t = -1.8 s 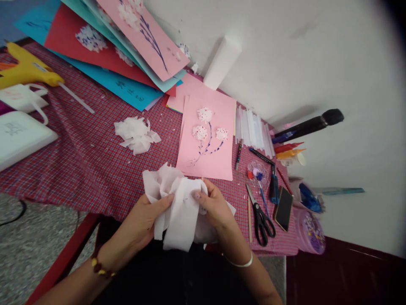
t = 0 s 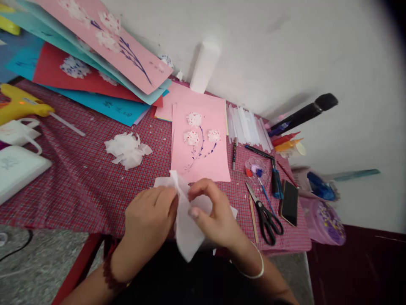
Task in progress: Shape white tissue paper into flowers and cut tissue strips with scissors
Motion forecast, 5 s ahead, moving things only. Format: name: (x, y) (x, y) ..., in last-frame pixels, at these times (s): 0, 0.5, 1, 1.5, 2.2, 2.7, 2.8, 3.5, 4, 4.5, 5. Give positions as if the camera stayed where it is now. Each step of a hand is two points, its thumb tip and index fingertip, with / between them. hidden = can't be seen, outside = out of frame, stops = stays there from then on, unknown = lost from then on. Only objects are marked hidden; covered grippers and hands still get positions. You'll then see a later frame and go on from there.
white tissue paper sheet: (185, 216) (186, 207) (188, 202) (185, 203) (184, 205) (186, 200) (187, 202) (186, 205) (188, 203) (187, 207) (191, 218)
left hand: (171, 199)/(171, 208) (188, 209)/(188, 207) (185, 206)/(177, 221) (182, 201)/(177, 210) (175, 204)/(176, 201) (183, 199)/(181, 210) (182, 199)/(179, 211) (182, 201)/(187, 190) (180, 208)/(186, 210) (188, 209)/(187, 210) (183, 206)/(180, 216)
right hand: (186, 207)/(191, 195) (190, 203)/(192, 205) (192, 204)/(192, 204) (193, 203)/(193, 206) (190, 197)/(190, 200) (190, 201)/(189, 207) (192, 199)/(192, 206) (194, 195)/(196, 201) (193, 191)/(195, 195) (190, 196)/(192, 200) (198, 209)/(182, 189)

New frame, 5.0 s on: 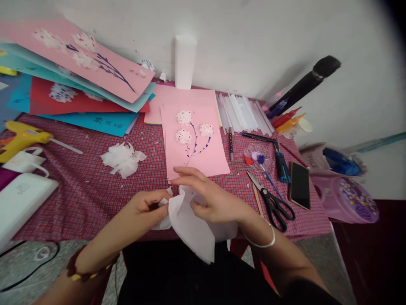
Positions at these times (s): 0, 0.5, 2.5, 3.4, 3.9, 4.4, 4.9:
white tissue paper sheet: (185, 216) (178, 220) (178, 205) (176, 196) (182, 191) (183, 192) (171, 198)
left hand: (176, 206)/(175, 215) (171, 219)/(164, 225) (159, 212)/(157, 211) (161, 207)/(162, 208) (168, 202)/(169, 201) (180, 204)/(176, 195) (152, 186)/(150, 189)
right hand: (193, 206)/(172, 189) (173, 210)/(173, 201) (184, 176)/(186, 175) (171, 228)/(178, 209) (181, 210)/(182, 206) (180, 205)/(182, 205) (204, 204)/(204, 207)

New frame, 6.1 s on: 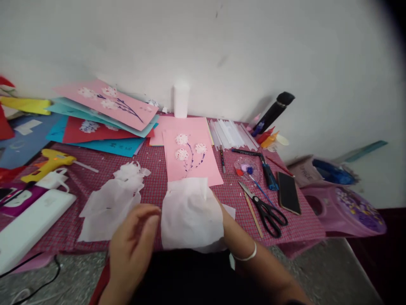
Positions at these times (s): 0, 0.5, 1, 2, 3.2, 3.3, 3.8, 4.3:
white tissue paper sheet: hidden (185, 205) (187, 202) (189, 197) (191, 189) (191, 190) (196, 194) (193, 190)
left hand: (165, 220)/(169, 218) (169, 202)/(168, 194) (151, 192)/(150, 187) (182, 196)/(182, 208) (190, 199)/(195, 203) (192, 198)/(195, 205) (192, 197)/(194, 204) (190, 193)/(191, 199)

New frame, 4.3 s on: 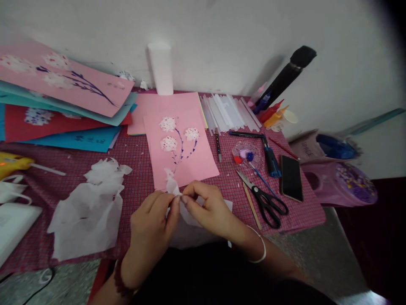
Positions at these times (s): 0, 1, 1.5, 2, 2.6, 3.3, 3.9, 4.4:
white tissue paper sheet: (179, 195) (179, 209) (180, 203) (185, 209) (183, 204) stops
left hand: (175, 199)/(176, 207) (166, 202)/(167, 205) (176, 207)/(188, 215) (182, 212)/(185, 222) (188, 231)/(176, 237) (185, 222)/(176, 238) (181, 226)/(177, 214) (180, 218)/(179, 204)
right hand: (183, 198)/(185, 204) (186, 196)/(190, 200) (190, 209)/(188, 212) (194, 203)/(194, 203) (192, 206)/(196, 210) (193, 212)/(194, 211) (191, 217)/(189, 222) (186, 215)/(185, 219)

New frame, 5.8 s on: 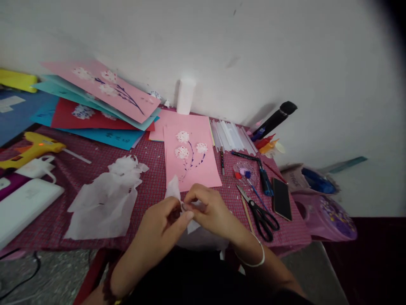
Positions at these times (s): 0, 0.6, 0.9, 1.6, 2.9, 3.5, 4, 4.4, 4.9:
white tissue paper sheet: (178, 198) (185, 207) (181, 199) (183, 199) (184, 202) (182, 203) (185, 206) (186, 205) (188, 205)
left hand: (187, 213)/(181, 221) (181, 207)/(173, 221) (184, 211)/(176, 224) (184, 207)/(176, 219) (181, 207)/(179, 216) (179, 206)/(177, 220) (177, 207)/(173, 219) (181, 210)/(178, 221) (181, 208)/(175, 221)
right hand: (187, 206)/(187, 209) (193, 204)/(191, 204) (190, 204)/(189, 206) (192, 204)/(191, 208) (194, 211)/(190, 207) (189, 210)/(186, 213) (194, 206)/(192, 206) (191, 207)/(192, 199) (194, 207)/(193, 195)

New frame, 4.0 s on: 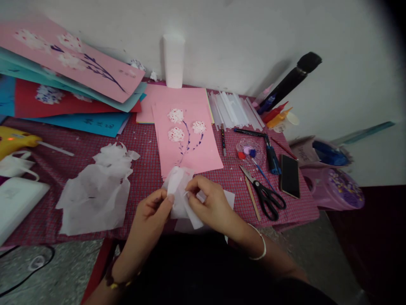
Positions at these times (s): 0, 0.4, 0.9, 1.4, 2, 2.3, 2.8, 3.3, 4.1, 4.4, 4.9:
white tissue paper sheet: (180, 195) (181, 194) (184, 194) (187, 193) (177, 197) (175, 199) (182, 206) (184, 198) (181, 197) (181, 197) (178, 199)
left hand: (172, 197)/(169, 209) (177, 199)/(174, 210) (176, 197)/(172, 211) (171, 196)/(168, 208) (173, 202)/(161, 179) (165, 192)/(160, 173) (167, 198)/(166, 183) (179, 205)/(177, 193) (180, 202)/(168, 173) (179, 200)/(165, 173) (177, 199)/(170, 172)
right hand: (190, 194)/(187, 195) (187, 196)/(188, 188) (190, 195)/(188, 182) (194, 190)/(194, 179) (183, 201)/(173, 185) (181, 205)/(172, 184) (180, 206)/(180, 189) (183, 197)/(185, 191) (187, 191)/(187, 185) (196, 193)/(197, 174) (189, 211)/(184, 213)

